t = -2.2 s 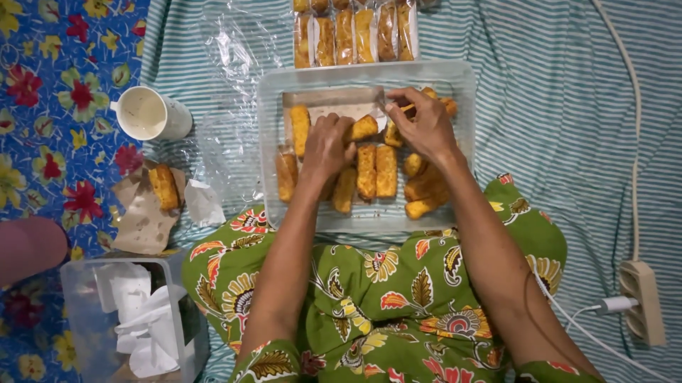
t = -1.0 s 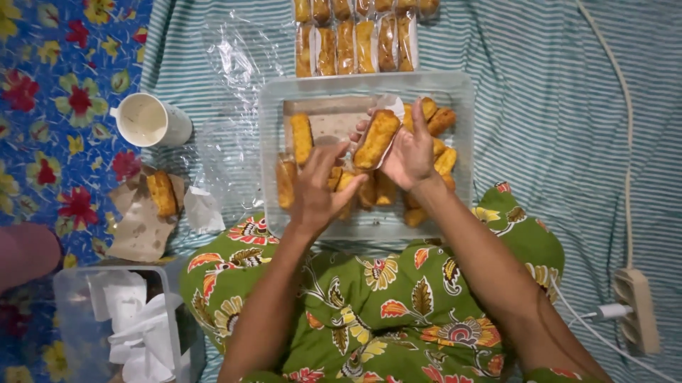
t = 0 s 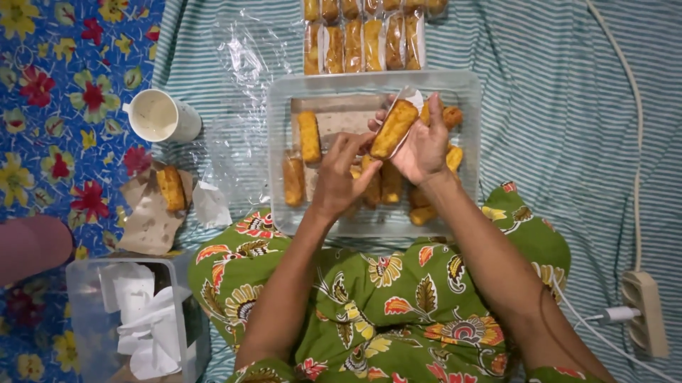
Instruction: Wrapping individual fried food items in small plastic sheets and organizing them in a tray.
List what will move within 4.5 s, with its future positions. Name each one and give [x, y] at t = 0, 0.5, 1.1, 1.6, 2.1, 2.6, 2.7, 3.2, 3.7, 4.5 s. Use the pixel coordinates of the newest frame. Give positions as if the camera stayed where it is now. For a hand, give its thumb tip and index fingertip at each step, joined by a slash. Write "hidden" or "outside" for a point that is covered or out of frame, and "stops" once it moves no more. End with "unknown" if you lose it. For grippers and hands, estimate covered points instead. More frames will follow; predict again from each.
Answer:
golden fried roll: [393, 130] [390, 131] [385, 134] [374, 135] [359, 127] [364, 117] [371, 117] stops
white paper liner: [409, 101] [404, 100] [403, 109] [387, 113] [369, 128] [379, 120] [383, 123] [379, 131] stops
left hand: [379, 162]/[373, 135] [375, 160]/[373, 137] [386, 157]/[367, 127] [379, 154]/[363, 131] [364, 141]/[357, 131] [368, 129]/[364, 122] [369, 130]/[361, 122] [355, 153]/[339, 145] [429, 201]/[423, 144] [356, 155]/[394, 143]
right hand: [440, 97]/[389, 98] [432, 99]/[381, 100] [422, 104]/[376, 111] [404, 110]/[365, 110] [428, 96]/[385, 94] [483, 78]/[434, 74] [483, 78]/[434, 76] [478, 80]/[430, 76] [411, 110]/[361, 118] [363, 136]/[377, 89]

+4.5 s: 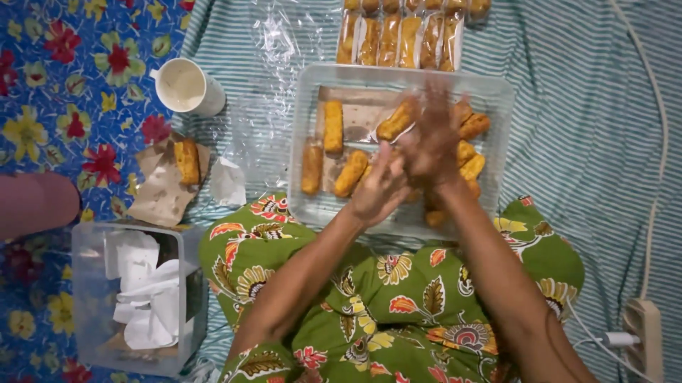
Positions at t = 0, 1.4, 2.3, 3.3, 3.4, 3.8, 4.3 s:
small clear plastic wrapper: hidden hidden [352, 157] [369, 164] stops
left hand: [386, 147]/[423, 140] [315, 137]/[299, 132] [339, 129]/[336, 128] [359, 128]/[357, 130] stops
right hand: [393, 129]/[416, 83] [442, 96]/[445, 76] [373, 158]/[375, 121] [387, 127]/[394, 121] [387, 128]/[393, 123] [395, 123]/[398, 123] [395, 123]/[392, 122]

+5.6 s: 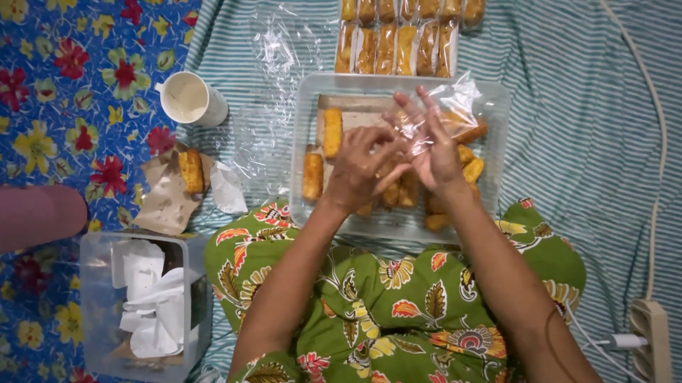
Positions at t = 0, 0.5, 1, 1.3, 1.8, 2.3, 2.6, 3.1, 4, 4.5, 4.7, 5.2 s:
small clear plastic wrapper: [439, 115] [437, 122] [424, 120] [429, 119] [444, 116] [441, 114] [441, 115] [432, 116] [413, 122] [410, 133] [414, 134] [414, 138]
left hand: [406, 163]/[403, 146] [391, 144]/[391, 134] [378, 136]/[375, 141] [383, 139]/[375, 145] [385, 137]/[382, 132] [379, 134]/[376, 142] [379, 135]/[376, 135] [382, 138]/[376, 132] [377, 133]/[370, 129] [392, 154]/[381, 142] [390, 153]/[379, 143] [397, 155]/[385, 144]
right hand: [432, 110]/[419, 87] [447, 101]/[426, 76] [395, 129]/[392, 127] [396, 125]/[400, 127] [399, 122]/[399, 133] [405, 113]/[394, 133] [399, 116]/[391, 131] [391, 125]/[387, 136] [381, 134]/[387, 138] [441, 104]/[415, 87] [449, 99]/[423, 82] [452, 108]/[411, 90]

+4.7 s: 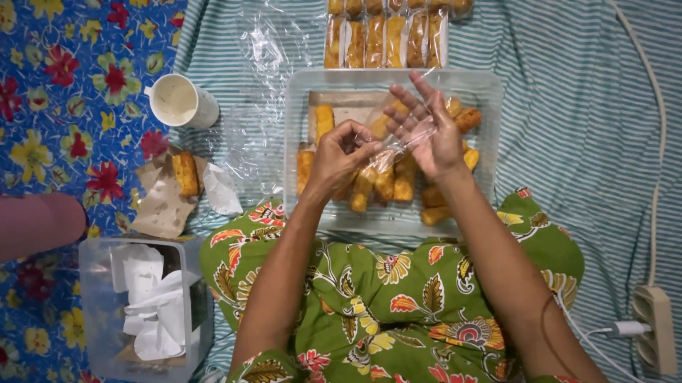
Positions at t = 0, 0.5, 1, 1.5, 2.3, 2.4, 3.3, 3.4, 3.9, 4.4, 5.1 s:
small clear plastic wrapper: [405, 127] [405, 131] [404, 121] [382, 106] [399, 116] [398, 117] [398, 120] [394, 118] [392, 113] [378, 111] [371, 107]
left hand: [381, 147]/[370, 138] [388, 149]/[376, 138] [389, 144]/[385, 139] [366, 130]/[364, 132] [385, 140]/[383, 139] [388, 141]/[382, 141] [379, 138]/[378, 138] [378, 138]/[379, 138] [373, 133]/[373, 134] [368, 130]/[366, 134] [375, 134]/[374, 135]
right hand: [440, 90]/[413, 73] [442, 98]/[401, 82] [433, 96]/[398, 93] [385, 134]/[386, 93] [405, 123]/[397, 96] [407, 125]/[397, 91] [398, 129]/[396, 94] [390, 134]/[397, 92] [376, 157]/[419, 85] [372, 152]/[432, 84] [377, 148]/[410, 83]

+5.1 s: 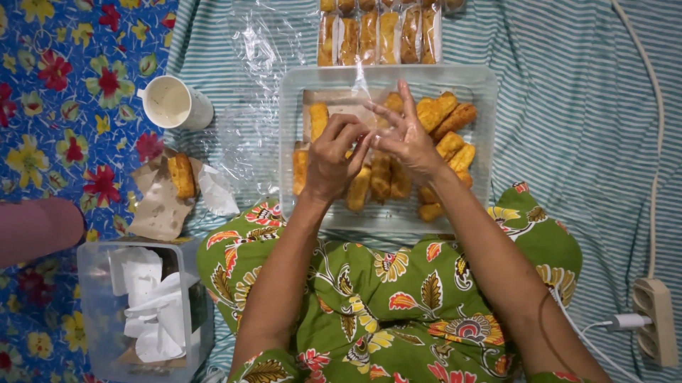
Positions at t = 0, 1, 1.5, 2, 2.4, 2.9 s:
small clear plastic wrapper: [364, 104] [364, 106] [368, 105] [375, 99] [389, 99] [415, 62]
left hand: [369, 132]/[368, 133] [365, 127]/[364, 127] [372, 133]/[373, 132] [366, 131]/[371, 123] [369, 130]/[366, 113] [393, 128]/[393, 116]
right hand: [372, 145]/[404, 80] [369, 145]/[383, 89] [379, 139]/[385, 87] [378, 143]/[384, 89] [396, 101]/[404, 68] [412, 91]/[426, 64]

